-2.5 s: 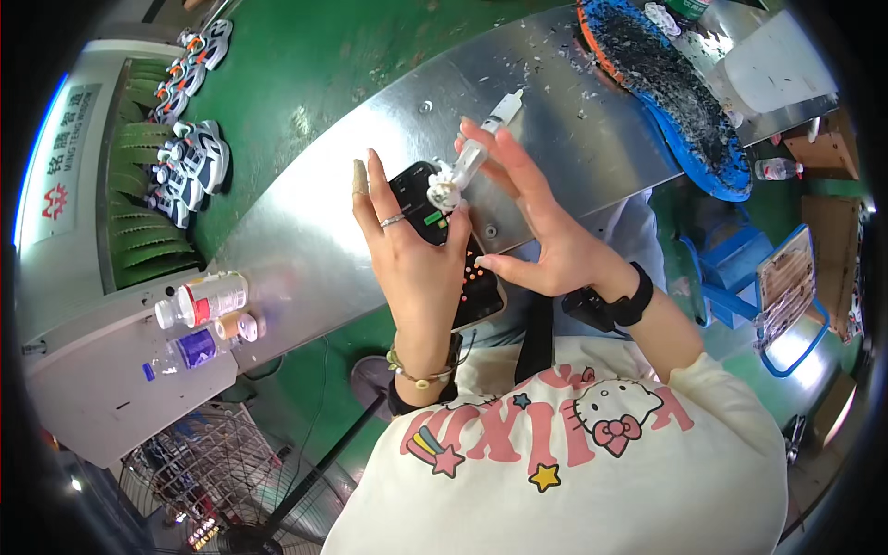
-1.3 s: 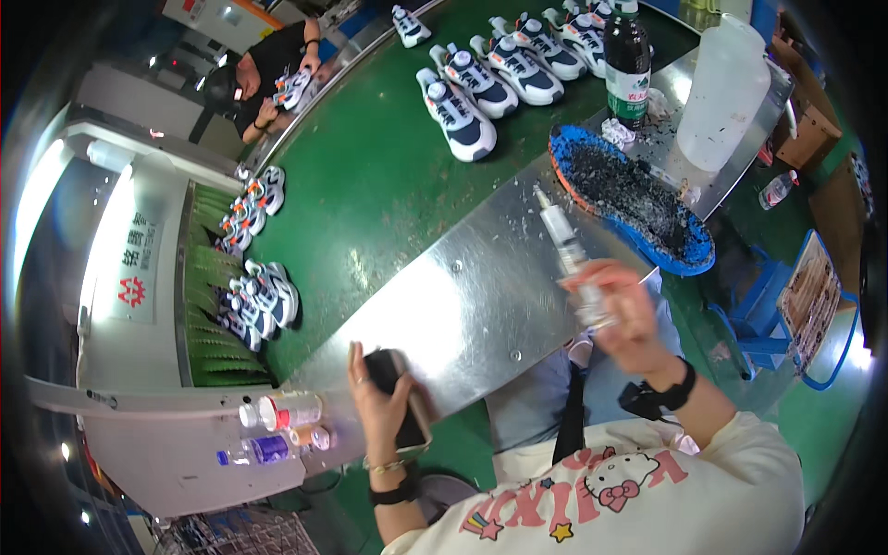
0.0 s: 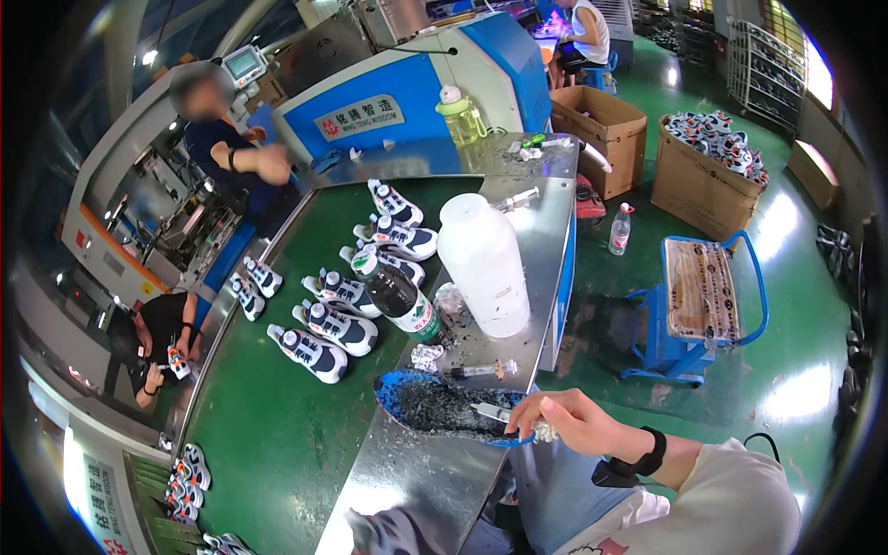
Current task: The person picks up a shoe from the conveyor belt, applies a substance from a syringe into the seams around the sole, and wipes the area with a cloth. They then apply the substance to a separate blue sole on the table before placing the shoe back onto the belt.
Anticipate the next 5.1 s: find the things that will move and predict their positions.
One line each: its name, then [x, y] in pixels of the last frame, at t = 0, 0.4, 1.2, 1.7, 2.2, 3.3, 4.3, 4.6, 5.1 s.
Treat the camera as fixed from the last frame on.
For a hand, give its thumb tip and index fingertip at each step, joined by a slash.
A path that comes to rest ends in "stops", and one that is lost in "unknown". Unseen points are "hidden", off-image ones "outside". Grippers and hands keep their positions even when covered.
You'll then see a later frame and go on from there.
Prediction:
large plastic syringe: [511, 418] [511, 449] [490, 537] [468, 535] [460, 537] [497, 550] [473, 546] [456, 554] outside
white and navy sneaker: [395, 534] outside outside outside outside outside outside outside outside
left hand: [324, 516]/[329, 503] outside outside/[366, 534] outside/[330, 527] outside/[308, 524] [303, 549]/[317, 523] outside outside outside
right hand: [544, 402]/[530, 436] [535, 420]/[538, 462] [517, 537]/[550, 544] [493, 492]/[518, 548] [486, 498]/[518, 536] [525, 510]/[556, 547] [511, 528]/outside [504, 547]/[482, 552] [506, 541]/outside

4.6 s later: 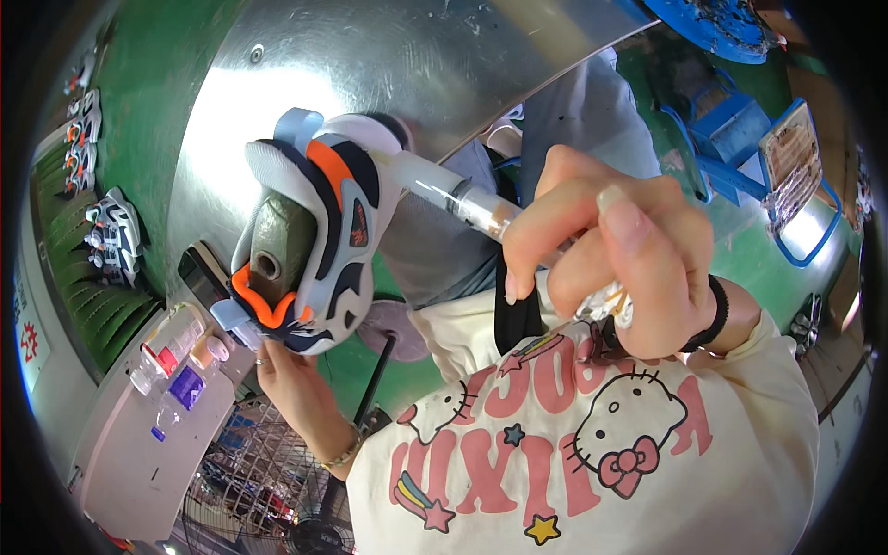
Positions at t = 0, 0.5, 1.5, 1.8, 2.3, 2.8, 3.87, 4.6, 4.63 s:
large plastic syringe: [465, 198] [473, 220] [531, 283] [609, 295] [701, 272] [723, 242] [635, 211] outside outside
white and navy sneaker: [319, 229] [355, 250] [370, 249] [379, 237] [380, 216] [331, 170] [188, 56] [99, 207] [99, 207]
left hand: [264, 337]/[276, 323] [366, 370]/[359, 323] [465, 361]/[465, 269] [491, 338]/[496, 243] [520, 268]/[518, 125] [513, 165]/[468, 18] [312, 52]/[376, 15] [98, 175]/[113, 155] [104, 126]/[124, 107]
right hand: [633, 255]/[588, 241] [640, 233]/[562, 295] [772, 327]/[715, 368] [774, 367]/[722, 413] [820, 372]/[761, 438] [832, 436]/[728, 475] [792, 421]/[690, 406] unknown

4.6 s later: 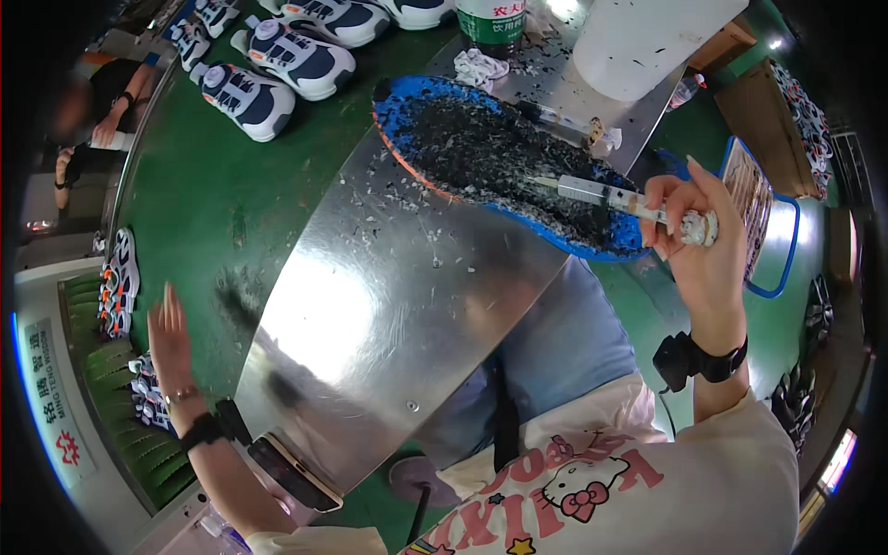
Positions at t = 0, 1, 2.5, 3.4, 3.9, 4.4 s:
large plastic syringe: [616, 198] [632, 195] [613, 225] [613, 221] [628, 234] [651, 244]
white and navy sneaker: [244, 99] [291, 41] hidden hidden hidden hidden
left hand: [150, 307]/[165, 292] [260, 78]/[287, 76] unknown
right hand: [708, 165]/[682, 228] [737, 201]/[691, 267] [669, 269]/[667, 286] [681, 251]/[665, 279] [718, 248]/[675, 297] [730, 279]/[693, 304]

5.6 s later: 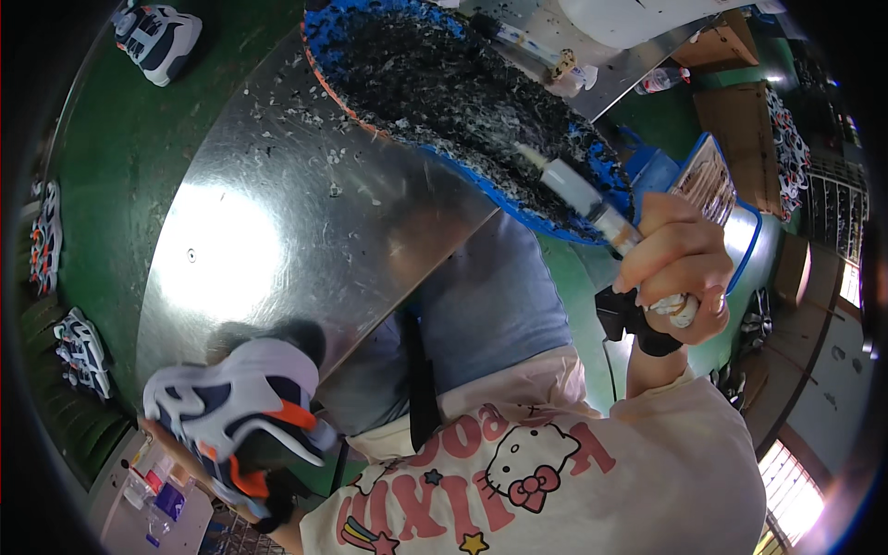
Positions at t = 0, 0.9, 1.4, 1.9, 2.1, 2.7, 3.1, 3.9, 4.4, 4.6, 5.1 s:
large plastic syringe: [597, 211] [565, 191] [574, 233] [594, 219] [612, 219] [602, 216] [566, 424] [352, 520] [351, 436] [346, 388] [315, 381]
white and navy sneaker: hidden [226, 362] [226, 362] [226, 362] [231, 354] [212, 538] [207, 517] [199, 449] [176, 437] [136, 443] [161, 401]
right hand: [719, 297]/[651, 295] [600, 244]/[621, 275] [616, 293]/[628, 326] [739, 265]/[640, 271] [700, 268]/[635, 280] [724, 274]/[623, 295] unknown

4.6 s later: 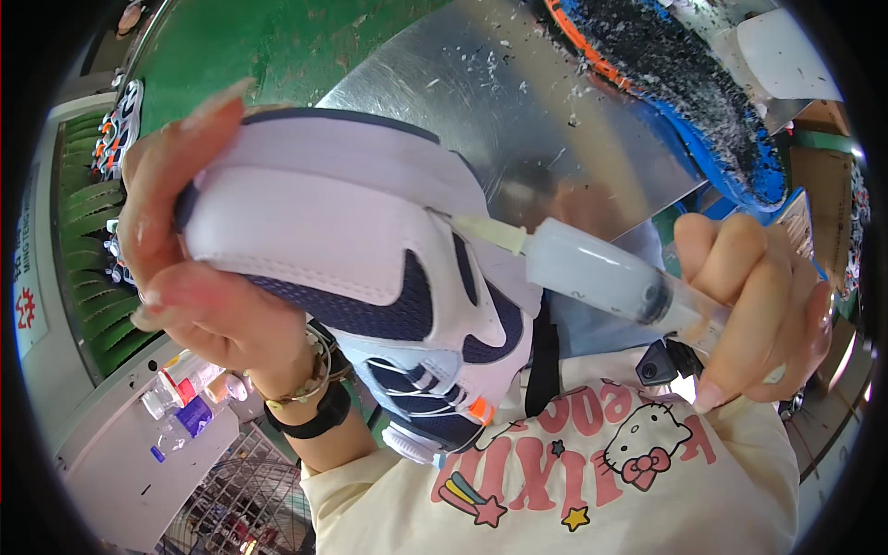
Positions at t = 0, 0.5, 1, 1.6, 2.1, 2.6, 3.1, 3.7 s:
large plastic syringe: [624, 287] [557, 282] [574, 325] [587, 310] [550, 299] [547, 321] [568, 331] [572, 367]
white and navy sneaker: [375, 271] [395, 235] [413, 258] [399, 271] [360, 286] [385, 310] [411, 314] [419, 311]
left hand: [139, 306]/[188, 105] [131, 232]/[195, 111] [128, 208]/[185, 105] [193, 192]/[240, 152] [280, 343]/[279, 316] [374, 409]/[377, 386] [434, 427]/[413, 369] [469, 424]/[460, 344]
right hand: [803, 296]/[733, 391] [730, 251]/[679, 357] [724, 305]/[681, 387] [714, 311]/[674, 382] [652, 329]/[599, 365] [648, 340]/[602, 362] [663, 356]/[626, 359] [680, 387]/[655, 382]

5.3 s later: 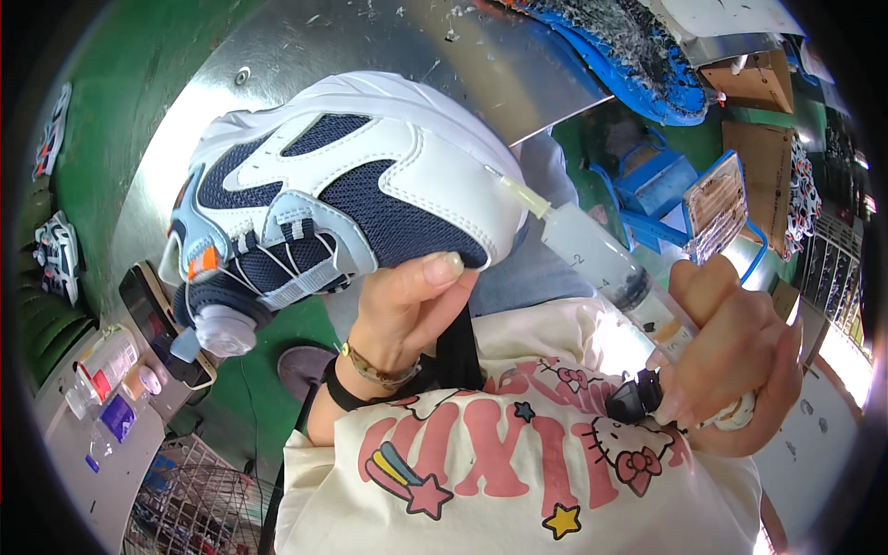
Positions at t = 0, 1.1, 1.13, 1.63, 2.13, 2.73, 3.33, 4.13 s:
large plastic syringe: [619, 277] [567, 227] [565, 224] [656, 102] [622, 23] [704, 85] [678, 91] [744, 193]
white and navy sneaker: [340, 208] [268, 91] [268, 89] [110, 119] [46, 222] stops
white and navy sneaker: hidden hidden hidden outside outside hidden [303, 298] [356, 197]
left hand: [446, 267]/[444, 162] [363, 66]/[421, 63] [362, 66]/[420, 63] [123, 117]/[148, 96] unknown
right hand: [781, 329]/[703, 421] [711, 374]/[612, 390] [708, 371]/[611, 387] [773, 281]/[650, 276] [728, 102]/[650, 103] [792, 178]/[718, 174] [762, 131]/[692, 121] unknown

